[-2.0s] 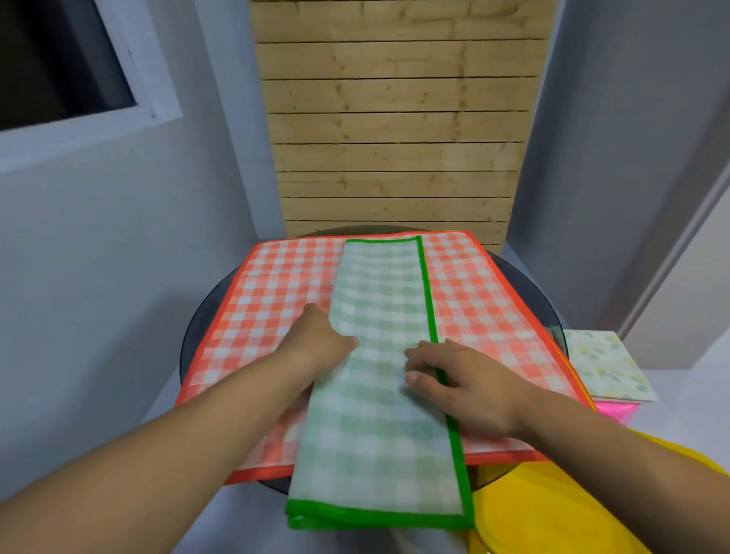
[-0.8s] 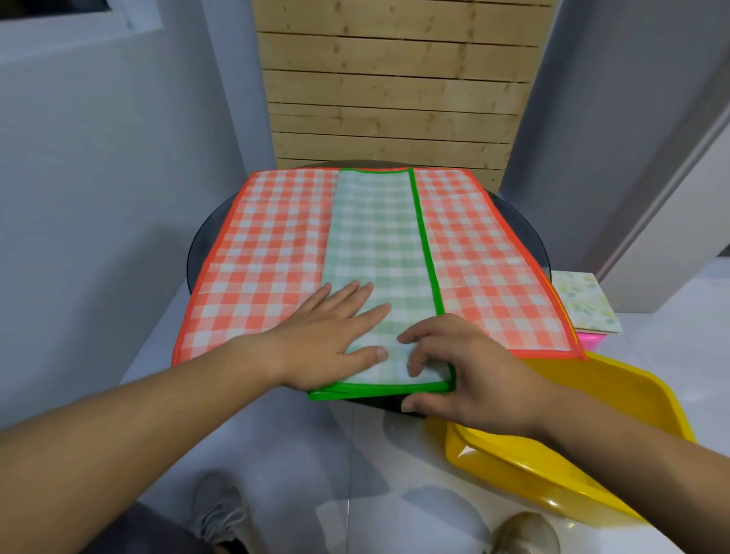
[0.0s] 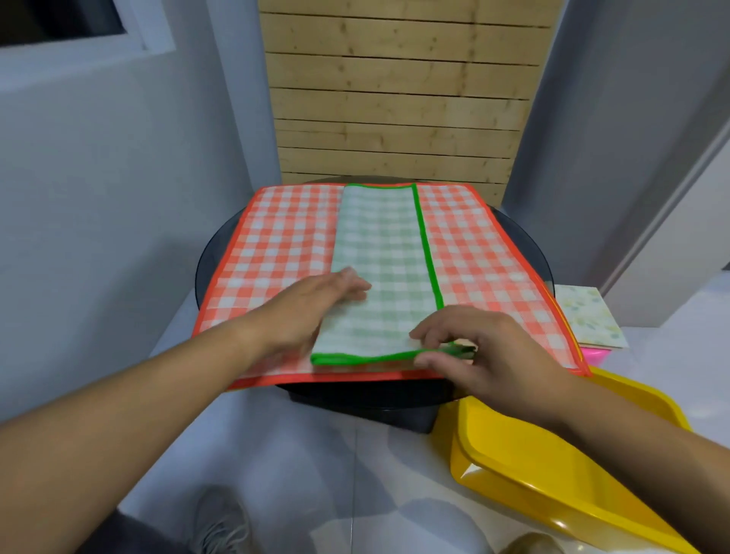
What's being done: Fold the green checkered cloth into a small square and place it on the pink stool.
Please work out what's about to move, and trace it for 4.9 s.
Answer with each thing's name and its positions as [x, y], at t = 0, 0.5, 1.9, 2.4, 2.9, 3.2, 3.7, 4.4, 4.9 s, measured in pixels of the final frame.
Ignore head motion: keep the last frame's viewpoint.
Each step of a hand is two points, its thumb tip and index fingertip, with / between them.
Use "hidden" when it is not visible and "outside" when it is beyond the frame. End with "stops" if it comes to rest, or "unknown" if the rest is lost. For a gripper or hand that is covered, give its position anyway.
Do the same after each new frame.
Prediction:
green checkered cloth: [382, 270] [390, 248] [385, 256] [385, 257] [387, 259] [387, 258] [386, 256] [389, 246] [404, 228]
left hand: [356, 266]/[375, 288] [341, 283]/[348, 278] [386, 304]/[358, 293] [386, 308]/[352, 269] [354, 315]/[346, 274] [360, 318]/[361, 269] [374, 329]/[370, 280] [370, 301]/[360, 249] [358, 260]/[362, 241]
right hand: [418, 357]/[425, 355] [419, 199]/[424, 209] [427, 294]/[419, 293] [399, 308]/[418, 288] [439, 311]/[433, 289] [440, 311]/[434, 289] [414, 327]/[414, 304] [435, 268]/[422, 271] [453, 176]/[448, 192]

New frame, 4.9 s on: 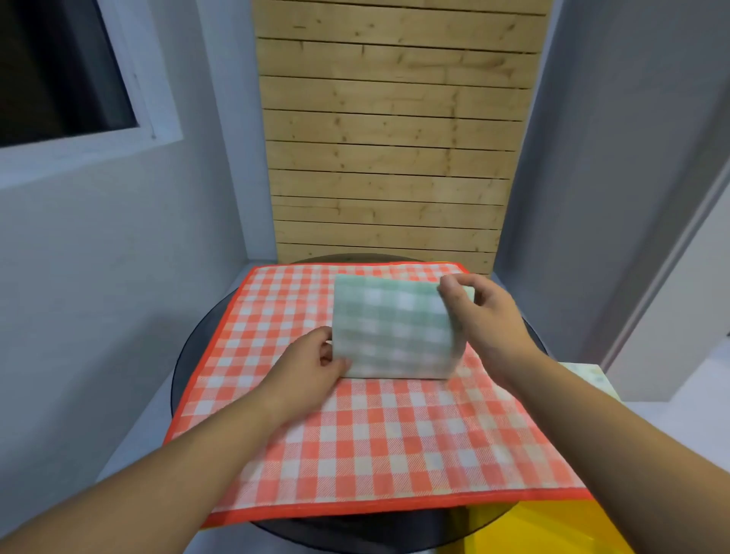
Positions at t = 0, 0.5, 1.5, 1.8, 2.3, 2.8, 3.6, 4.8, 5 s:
green checkered cloth: [396, 327] [394, 346] [387, 350] [389, 355] [390, 357] [390, 356] [439, 355] [626, 408] [596, 389]
left hand: [347, 358]/[353, 336] [357, 355]/[352, 340] [397, 381]/[379, 347] [388, 386]/[378, 348] [366, 388]/[366, 351] [348, 345]/[326, 326] [392, 349]/[372, 328] [599, 411]/[587, 386] [572, 394]/[564, 376]
right hand: [443, 278]/[438, 292] [435, 356]/[436, 334] [399, 375]/[427, 361] [426, 375]/[433, 349] [451, 375]/[440, 353] [433, 333]/[444, 324] [481, 342]/[492, 321] [669, 408]/[669, 399] [632, 390]/[634, 383]

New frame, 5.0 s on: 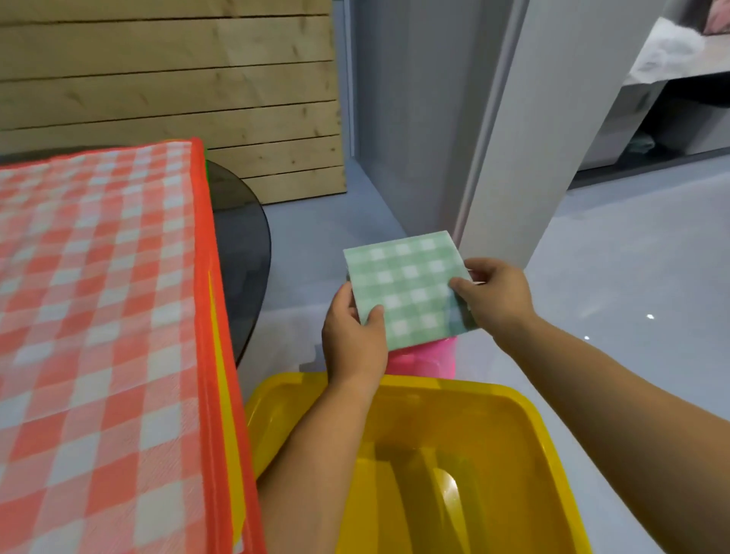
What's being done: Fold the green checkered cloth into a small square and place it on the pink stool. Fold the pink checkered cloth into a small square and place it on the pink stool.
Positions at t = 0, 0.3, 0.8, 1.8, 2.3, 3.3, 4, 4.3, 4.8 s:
green checkered cloth: [409, 288] [404, 288] [408, 294] [425, 278] [434, 271] stops
pink checkered cloth with red trim: [91, 326] [91, 326] [91, 326] [91, 326] [91, 326] [97, 309] [127, 279] [148, 277] [165, 287]
left hand: [376, 304]/[367, 281] [379, 305]/[370, 283] [390, 310]/[353, 282] unknown

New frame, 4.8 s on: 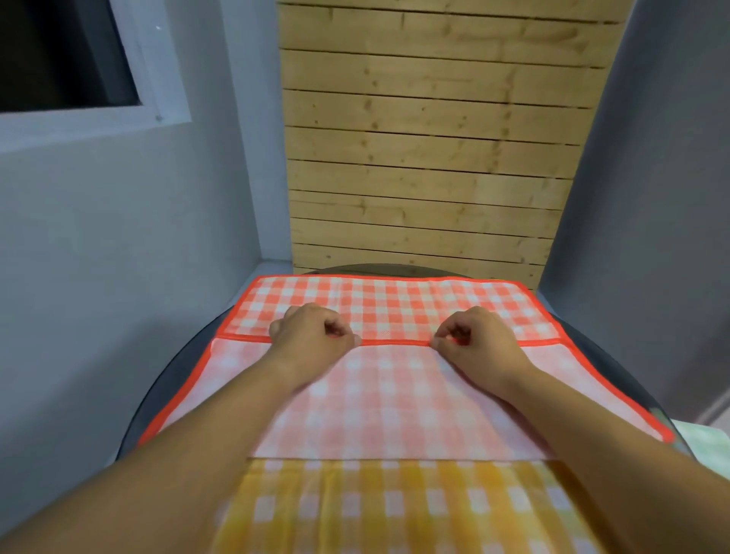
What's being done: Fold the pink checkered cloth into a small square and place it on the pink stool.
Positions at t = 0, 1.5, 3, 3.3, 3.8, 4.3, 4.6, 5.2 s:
pink checkered cloth with red trim: [394, 366] [406, 339] [368, 343] [377, 347] [376, 362] [382, 366] [382, 366] [396, 353]
left hand: [361, 331]/[349, 343] [330, 435]/[311, 380] [391, 415]/[377, 369] [399, 376]/[380, 351] [400, 360]/[383, 322] [399, 359]/[381, 319] [400, 360]/[382, 320] [394, 365]/[384, 342]
right hand: [431, 338]/[436, 342] [383, 437]/[404, 386] [548, 439]/[549, 381] [540, 366]/[539, 350] [432, 281]/[437, 278] [416, 287]/[424, 277] [421, 280]/[428, 269] [428, 251]/[434, 260]

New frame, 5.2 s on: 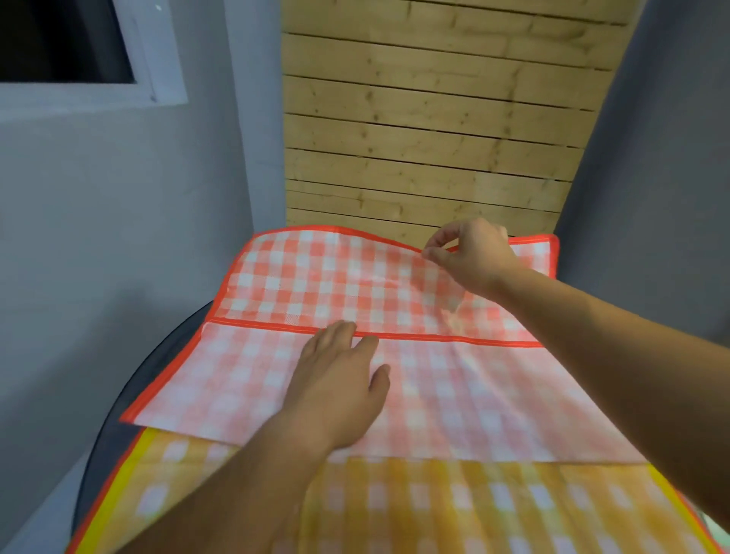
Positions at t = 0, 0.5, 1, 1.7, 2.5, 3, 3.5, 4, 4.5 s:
pink checkered cloth with red trim: [388, 348] [398, 370] [395, 399] [402, 407] [394, 401] [397, 400] [399, 404] [397, 402] [391, 399]
left hand: [384, 360]/[375, 336] [422, 418]/[408, 383] [386, 461]/[392, 380] [386, 466]/[400, 409] [373, 413]/[369, 409] [388, 381]/[375, 339] [285, 365]/[246, 328] [368, 373]/[370, 330] [384, 385]/[372, 339]
right hand: [425, 246]/[429, 255] [458, 330]/[458, 336] [451, 453]/[450, 458] [462, 483]/[464, 490] [407, 406]/[414, 357] [408, 403]/[414, 353] [408, 404]/[413, 354] [406, 402]/[412, 355] [431, 386]/[449, 345]

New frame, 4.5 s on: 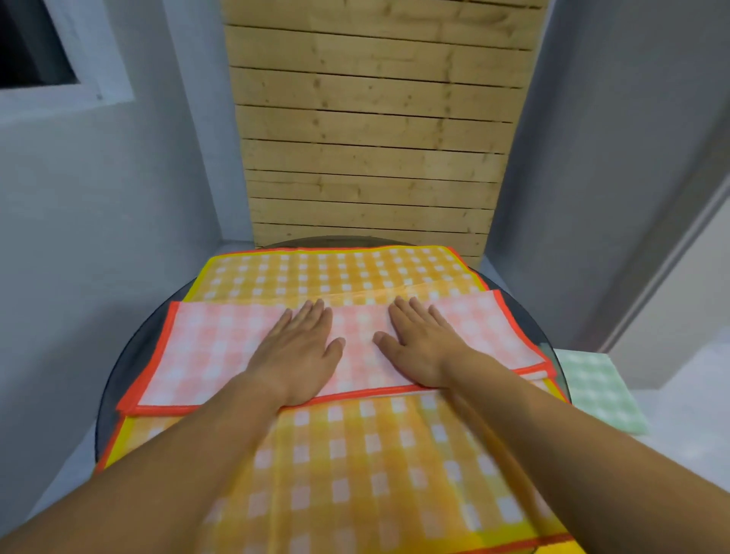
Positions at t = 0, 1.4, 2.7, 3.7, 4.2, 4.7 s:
pink checkered cloth with red trim: [348, 346] [333, 394] [332, 413] [327, 422] [334, 365] [333, 344]
left hand: [340, 334]/[329, 301] [290, 357]/[276, 351] [327, 534]/[340, 444] [321, 484]/[331, 441] [287, 428]/[289, 400] [281, 393]/[283, 394]
right hand: [377, 331]/[393, 300] [371, 420]/[372, 410] outside outside [372, 323]/[371, 332] [392, 376]/[414, 329]

